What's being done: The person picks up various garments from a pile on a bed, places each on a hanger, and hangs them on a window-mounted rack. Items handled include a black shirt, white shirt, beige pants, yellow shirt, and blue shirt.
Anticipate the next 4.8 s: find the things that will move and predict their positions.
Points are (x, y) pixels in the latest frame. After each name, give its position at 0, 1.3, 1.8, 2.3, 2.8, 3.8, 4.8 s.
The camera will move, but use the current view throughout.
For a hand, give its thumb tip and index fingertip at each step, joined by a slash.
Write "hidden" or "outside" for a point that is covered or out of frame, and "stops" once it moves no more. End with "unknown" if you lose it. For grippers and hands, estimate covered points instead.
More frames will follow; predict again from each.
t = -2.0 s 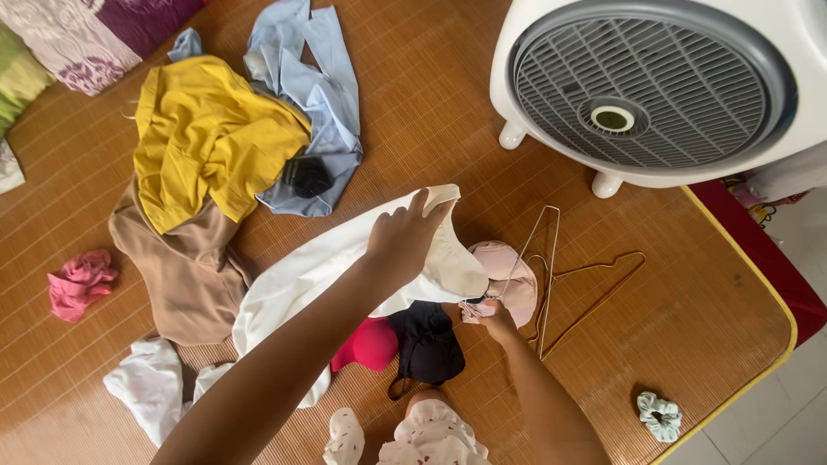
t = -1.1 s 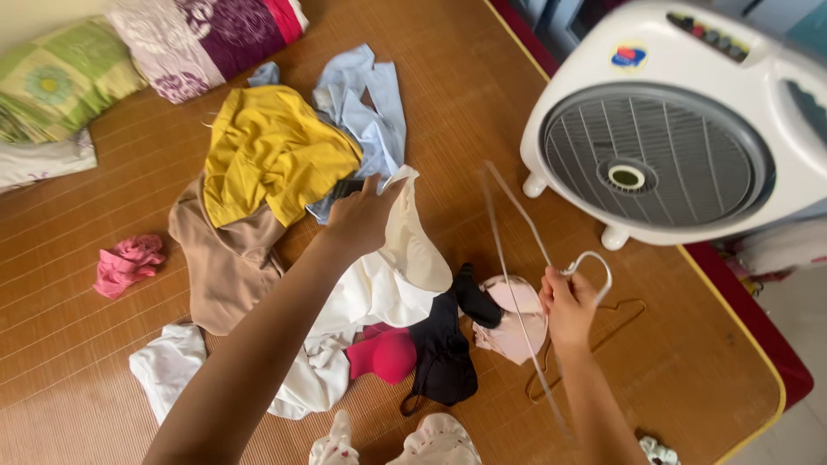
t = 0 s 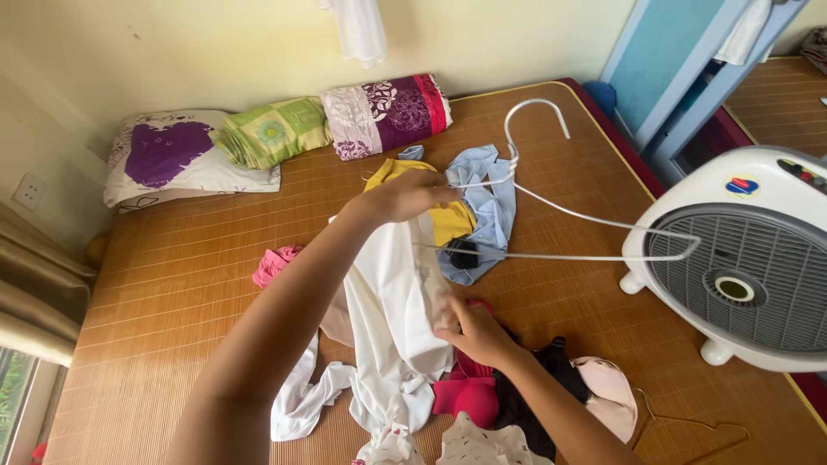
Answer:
white pants: (398, 310) (429, 278) (414, 286) (412, 296) (397, 317) (445, 260) (419, 287)
white wire hanger: (530, 220) (449, 151) (400, 207) (392, 248) (401, 248) (456, 140) (423, 184)
left hand: (455, 191)/(443, 199) (346, 200)/(361, 197) (348, 190)/(353, 191) (386, 233)/(389, 237) (406, 224)/(402, 219) (338, 162)/(332, 170) (353, 197)/(346, 199)
right hand: (435, 334)/(446, 310) (647, 105)/(631, 126) (560, 201)/(567, 172) (513, 223)/(510, 212) (456, 254)/(468, 229) (593, 161)/(617, 162) (522, 199)/(524, 174)

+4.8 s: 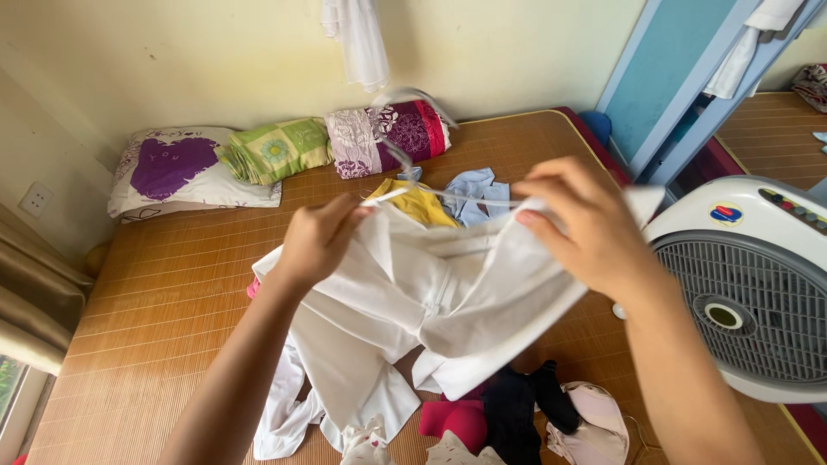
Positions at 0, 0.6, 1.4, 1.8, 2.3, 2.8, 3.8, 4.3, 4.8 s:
white pants: (426, 297) (433, 299) (467, 240) (514, 198) (721, 442) hidden hidden hidden hidden
white wire hanger: (433, 200) (468, 177) (545, 70) (762, 151) outside hidden hidden hidden hidden
left hand: (367, 211)/(360, 213) (410, 188)/(397, 189) (306, 123)/(309, 123) (393, 200)/(394, 190) (606, 244)/(629, 206) unknown
right hand: (525, 216)/(527, 193) (532, 157)/(537, 159) (613, 80)/(629, 92) (682, 50)/(710, 64) outside unknown

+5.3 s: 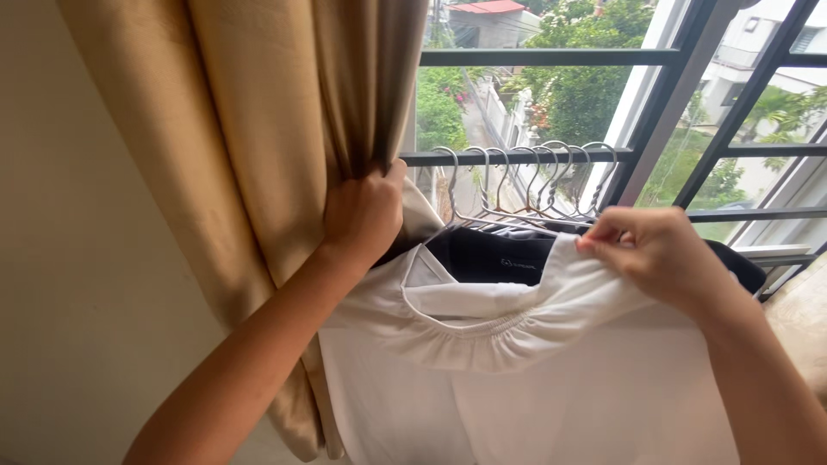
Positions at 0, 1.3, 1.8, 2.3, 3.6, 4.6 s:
white pants: (517, 375) (522, 402) outside hidden hidden hidden
white wire hanger: (465, 226) (515, 196) hidden hidden hidden hidden
tan curtain: (271, 155) (303, 365) hidden hidden hidden hidden
left hand: (395, 186)/(397, 175) outside outside unknown
right hand: (584, 246)/(588, 242) outside outside unknown

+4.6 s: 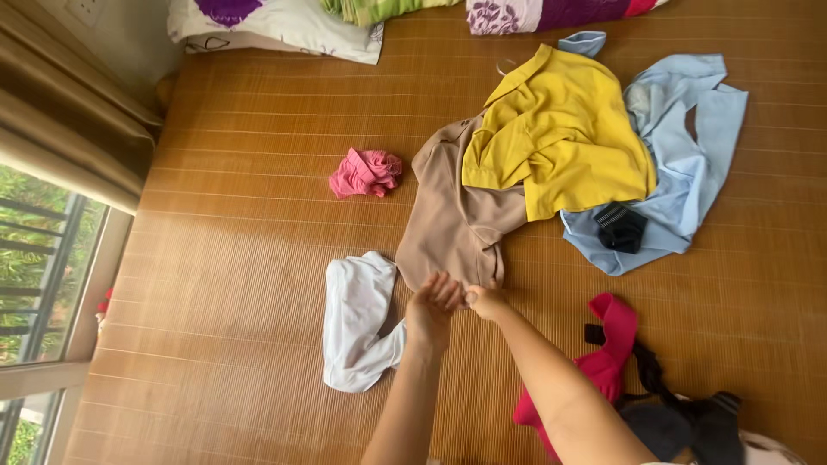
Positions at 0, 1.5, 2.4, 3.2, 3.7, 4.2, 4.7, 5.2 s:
beige pants: (452, 220) (450, 315) (718, 310) (551, 360) (628, 376) (656, 403) (663, 362) (660, 369)
left hand: (426, 287)/(436, 276) (337, 359)/(393, 314) outside/(743, 431) (604, 390)/(658, 391) (608, 377)/(694, 332) outside outside outside
right hand: (468, 296)/(464, 290) (528, 306)/(521, 273) unknown

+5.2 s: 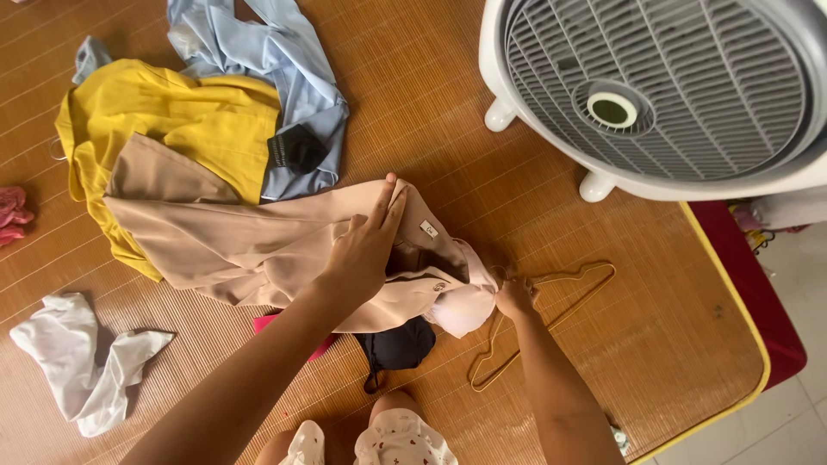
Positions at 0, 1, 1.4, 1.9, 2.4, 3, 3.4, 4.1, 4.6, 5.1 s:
beige pants: (297, 252) (121, 336) (57, 385) (46, 444) (31, 395) outside outside hidden outside outside
orange wire hanger: (540, 316) outside outside (168, 452) outside outside outside hidden outside outside
left hand: (369, 256)/(404, 186) (134, 304)/(96, 209) (106, 336)/(70, 252) (0, 344)/(33, 319) outside outside outside unknown
right hand: (491, 277)/(505, 274) (204, 434)/(167, 401) (31, 438)/outside outside (174, 346)/(181, 307) (66, 412)/(76, 396) outside unknown

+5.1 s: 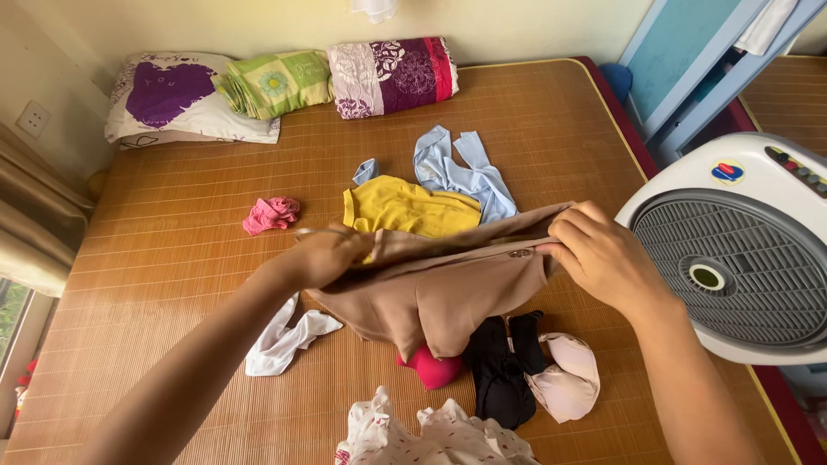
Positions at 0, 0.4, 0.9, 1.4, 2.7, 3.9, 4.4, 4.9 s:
beige pants: (433, 291) (427, 298) (433, 294) (488, 275) hidden hidden hidden hidden
orange wire hanger: (413, 245) (402, 247) (426, 230) (503, 182) hidden hidden hidden hidden
left hand: (369, 234)/(362, 257) (416, 268)/(405, 271) (394, 246)/(383, 234) (381, 196)/(377, 165) unknown
right hand: (541, 251)/(556, 240) (492, 294)/(501, 261) (518, 269)/(528, 251) (609, 245)/(638, 243) unknown

